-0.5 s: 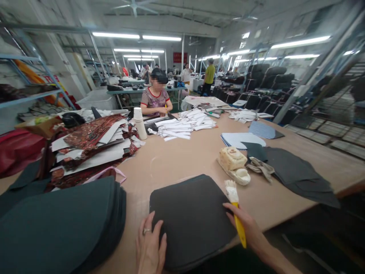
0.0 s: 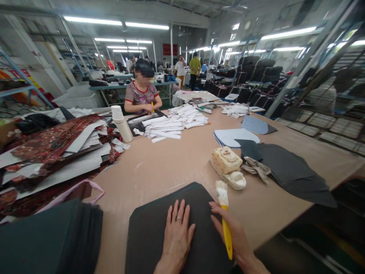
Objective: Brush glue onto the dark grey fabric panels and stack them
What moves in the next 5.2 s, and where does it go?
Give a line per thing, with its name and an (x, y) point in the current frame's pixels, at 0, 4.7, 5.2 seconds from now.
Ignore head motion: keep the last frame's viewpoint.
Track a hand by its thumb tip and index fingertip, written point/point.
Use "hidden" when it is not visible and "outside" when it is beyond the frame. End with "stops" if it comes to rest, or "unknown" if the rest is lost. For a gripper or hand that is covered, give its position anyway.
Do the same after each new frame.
stack of dark grey fabric panels: (171, 236) (153, 221) (152, 222)
left hand: (187, 223)/(189, 207) (131, 243)/(129, 226) (125, 243)/(129, 225)

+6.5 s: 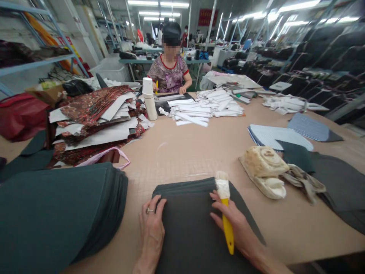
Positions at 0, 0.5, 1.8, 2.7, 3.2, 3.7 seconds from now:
stack of dark grey fabric panels: (200, 232) (198, 208) (206, 231) (195, 199) (199, 203) (204, 220)
yellow-handled glue brush: (226, 212) (228, 200) (238, 201) (229, 192) (225, 193) (237, 195)
left hand: (155, 211)/(165, 200) (159, 203)/(171, 191) (175, 209)/(167, 193) unknown
right hand: (216, 213)/(212, 207) (221, 203)/(218, 197) (226, 204)/(223, 197) (224, 198)/(218, 192) (216, 200)/(214, 196) (231, 196)/(228, 191)

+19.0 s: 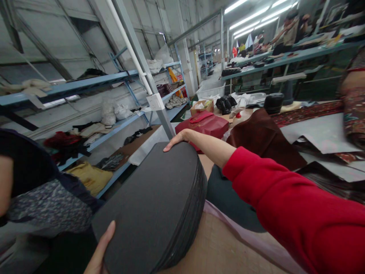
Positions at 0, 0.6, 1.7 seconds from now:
stack of dark grey fabric panels: (149, 202) (153, 201) (154, 193)
left hand: (118, 224)/(122, 216) (109, 238)/(126, 226) (109, 239)/(126, 222)
right hand: (166, 152)/(169, 154) (183, 139)/(180, 155) (183, 135)/(178, 151)

